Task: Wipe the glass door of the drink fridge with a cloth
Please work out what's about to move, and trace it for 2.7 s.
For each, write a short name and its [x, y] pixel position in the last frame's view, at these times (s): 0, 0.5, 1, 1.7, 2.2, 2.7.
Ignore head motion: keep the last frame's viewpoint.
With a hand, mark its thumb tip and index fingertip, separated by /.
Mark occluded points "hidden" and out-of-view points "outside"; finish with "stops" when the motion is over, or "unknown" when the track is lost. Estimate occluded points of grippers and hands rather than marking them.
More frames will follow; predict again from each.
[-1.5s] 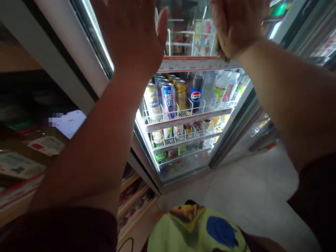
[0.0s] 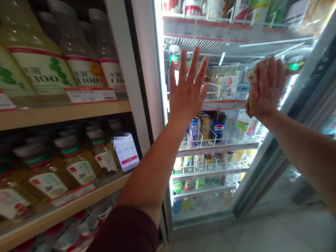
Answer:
beige cloth with brown spots: [265, 84] [266, 83] [267, 85] [260, 95] [261, 58] [205, 84]
left hand: [212, 88]/[210, 54] [206, 83]/[209, 56] [207, 85]/[209, 55] [206, 89]/[208, 58] [209, 96]/[211, 63] [216, 107]/[219, 87]
right hand: [250, 89]/[258, 65] [251, 91]/[262, 65] [250, 91]/[261, 65] [245, 98]/[252, 77] [245, 59]/[266, 30] [212, 90]/[207, 56]

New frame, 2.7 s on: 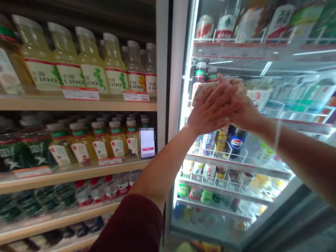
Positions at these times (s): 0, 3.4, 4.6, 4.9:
beige cloth with brown spots: [220, 97] [219, 99] [273, 67] [265, 55]
left hand: [229, 119]/[236, 100] [224, 115]/[227, 98] [214, 124]/[201, 105] [213, 123]/[200, 104]
right hand: [226, 102]/[224, 73] [295, 87]/[289, 65] [248, 87]/[238, 68] [243, 72]/[240, 45]

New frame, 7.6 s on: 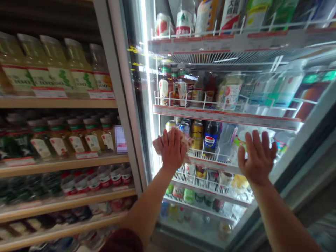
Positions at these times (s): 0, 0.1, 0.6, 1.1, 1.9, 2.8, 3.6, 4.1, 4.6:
beige cloth with brown spots: [172, 144] [174, 151] [171, 151] [174, 153] [174, 131] [207, 110] [202, 53] hidden hidden
left hand: [183, 143]/[180, 129] [183, 147]/[181, 133] [179, 145]/[175, 130] [183, 149]/[181, 134] [182, 130]/[176, 111] [165, 129]/[163, 112] [164, 129]/[159, 112] stops
right hand: [239, 147]/[247, 135] [240, 148]/[247, 136] [242, 150]/[247, 137] [244, 152]/[246, 137] [214, 153]/[216, 139] [194, 119]/[200, 107] [181, 59]/[209, 26] unknown

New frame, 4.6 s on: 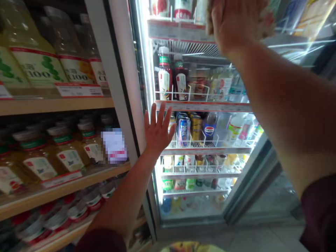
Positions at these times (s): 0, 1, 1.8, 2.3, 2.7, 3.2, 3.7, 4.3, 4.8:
beige cloth with brown spots: hidden [218, 94] hidden hidden hidden hidden [182, 45] [203, 86] [206, 114]
left hand: [174, 125]/[171, 107] [222, 106]/[222, 85] unknown

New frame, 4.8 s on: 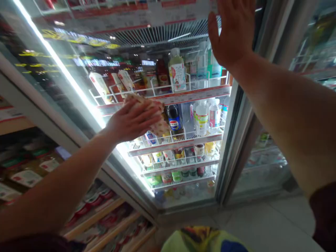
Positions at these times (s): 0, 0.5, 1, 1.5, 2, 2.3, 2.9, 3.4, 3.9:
beige cloth with brown spots: [148, 114] [146, 111] [149, 116] [145, 116] [129, 110] [131, 112] [143, 113] [155, 118] [159, 115]
left hand: [149, 122]/[156, 108] [149, 122]/[157, 109] [148, 125]/[157, 111] [147, 126]/[156, 114] [136, 124]/[141, 109] [135, 121]/[134, 103] [146, 122]/[151, 106] [155, 125]/[160, 112] [161, 122]/[167, 105]
right hand: [211, 23]/outside [212, 21]/outside [212, 24]/outside [211, 23]/outside [212, 17]/outside stops

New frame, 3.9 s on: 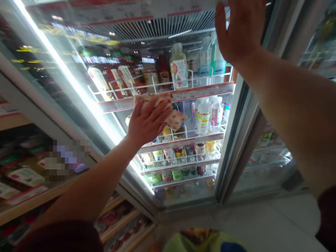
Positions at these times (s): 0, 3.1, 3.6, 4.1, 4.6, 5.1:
beige cloth with brown spots: [160, 112] hidden [153, 154] [164, 173] [176, 169] [192, 166]

